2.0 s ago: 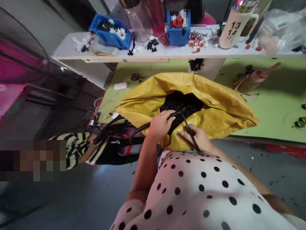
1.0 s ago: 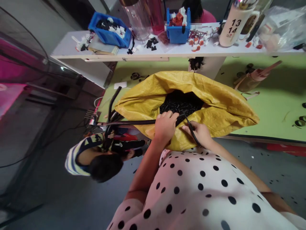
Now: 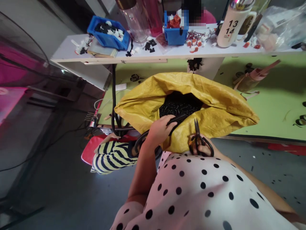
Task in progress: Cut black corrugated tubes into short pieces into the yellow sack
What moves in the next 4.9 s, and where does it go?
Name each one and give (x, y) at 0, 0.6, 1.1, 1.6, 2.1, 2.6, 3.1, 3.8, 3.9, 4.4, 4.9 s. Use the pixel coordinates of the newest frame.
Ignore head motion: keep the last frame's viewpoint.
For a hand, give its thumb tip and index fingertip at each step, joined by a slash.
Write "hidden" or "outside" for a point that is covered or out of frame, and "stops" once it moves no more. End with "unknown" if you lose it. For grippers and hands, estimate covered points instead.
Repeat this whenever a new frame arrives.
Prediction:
black-handled scissors: (198, 137) (193, 130) (191, 127) (189, 127) (190, 129) (189, 129) (189, 129) (188, 130) (188, 130) (198, 122) (190, 129)
right hand: (198, 149)/(191, 139) (186, 135)/(189, 130) (182, 130)/(188, 128) (182, 129)/(188, 130) (182, 132)/(189, 133) (181, 133)/(186, 131) (181, 134)/(186, 129) (181, 132)/(187, 135) (181, 132)/(186, 134) (189, 123)/(191, 120) (182, 134)/(188, 129)

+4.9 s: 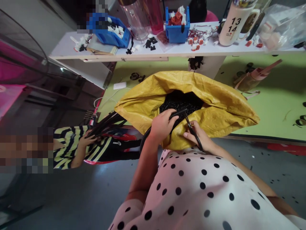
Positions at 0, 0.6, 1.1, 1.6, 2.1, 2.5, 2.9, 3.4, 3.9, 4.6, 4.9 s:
left hand: (176, 116)/(177, 112) (178, 119)/(179, 116) (184, 128)/(187, 124) (174, 115)/(176, 112) (177, 118)/(179, 115) (175, 119)/(177, 115) (175, 116)/(176, 113) (177, 117)/(179, 113) (176, 116)/(178, 113) (178, 117)/(180, 114) (177, 117)/(180, 115)
right hand: (183, 134)/(188, 128) (182, 130)/(189, 132) (186, 124)/(190, 123) (185, 132)/(188, 129) (183, 129)/(187, 129) (182, 130)/(189, 133) (183, 132)/(186, 132) (182, 131)/(186, 131) (181, 129)/(186, 131) (182, 128)/(185, 130) (180, 130)/(184, 127)

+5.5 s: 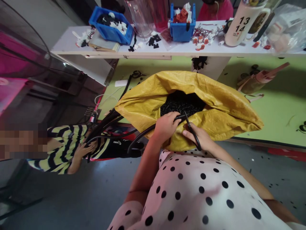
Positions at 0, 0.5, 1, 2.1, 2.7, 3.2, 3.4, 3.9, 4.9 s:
black-handled scissors: (190, 129) (190, 130) (192, 128) (191, 130) (192, 129) (191, 128) (197, 124) (192, 129) (191, 127)
left hand: (179, 120)/(181, 116) (179, 121)/(180, 117) (179, 124)/(182, 121) (177, 116)/(178, 113) (181, 119)/(182, 116) (179, 120)/(180, 119) (187, 130)/(188, 128) (176, 117)/(179, 115) (178, 118)/(180, 115)
right hand: (181, 131)/(184, 129) (182, 130)/(187, 136) (183, 129)/(185, 129) (182, 135)/(190, 129) (183, 130)/(190, 129) (183, 127)/(189, 130) (187, 122)/(190, 122) (184, 133)/(187, 130) (182, 131)/(187, 129)

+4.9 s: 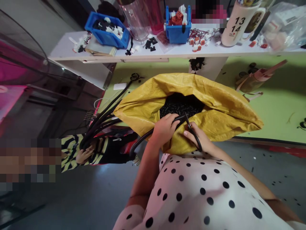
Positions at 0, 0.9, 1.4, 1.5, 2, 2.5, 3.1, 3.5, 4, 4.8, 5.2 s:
left hand: (177, 120)/(179, 117) (175, 118)/(176, 116) (176, 124)/(178, 121) (176, 124)/(178, 121) (177, 123)/(178, 121) (177, 120)/(178, 116) (179, 122)/(180, 118) (171, 123)/(172, 118) (171, 121)/(173, 115) (172, 121)/(175, 117) (172, 121)/(175, 116)

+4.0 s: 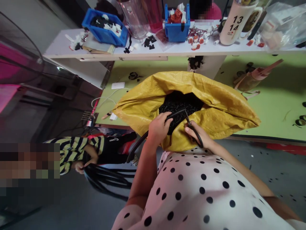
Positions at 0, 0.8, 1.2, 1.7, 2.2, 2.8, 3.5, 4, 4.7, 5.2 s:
black-handled scissors: (191, 126) (190, 126) (189, 128) (189, 128) (187, 129) (188, 129) (188, 128) (189, 127) (201, 119) (195, 125)
left hand: (171, 119)/(172, 114) (171, 119)/(174, 115) (172, 119)/(174, 115) (173, 122)/(177, 118) (171, 121)/(174, 117) (173, 120)/(174, 116) (176, 120)/(177, 116) (175, 118)/(176, 115) (175, 118)/(177, 115) (171, 114)/(173, 110)
right hand: (184, 128)/(186, 129) (183, 128)/(190, 132) (181, 133)/(185, 133) (179, 132)/(184, 132) (180, 130)/(187, 136) (179, 135)/(185, 134) (179, 132)/(185, 132) (180, 127)/(188, 133) (190, 118)/(194, 114) (187, 128)/(191, 125)

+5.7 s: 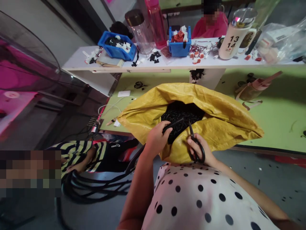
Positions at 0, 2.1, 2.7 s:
black-handled scissors: (194, 140) (204, 114) (199, 147)
black corrugated tubing: (148, 142) (144, 156) (183, 135)
yellow woven sack: (188, 120) (193, 125) (194, 123)
left hand: (170, 128)/(172, 124) (171, 141)/(170, 138) (190, 137)/(189, 133)
right hand: (187, 139)/(190, 141) (195, 117)/(200, 114) (187, 151)/(191, 136)

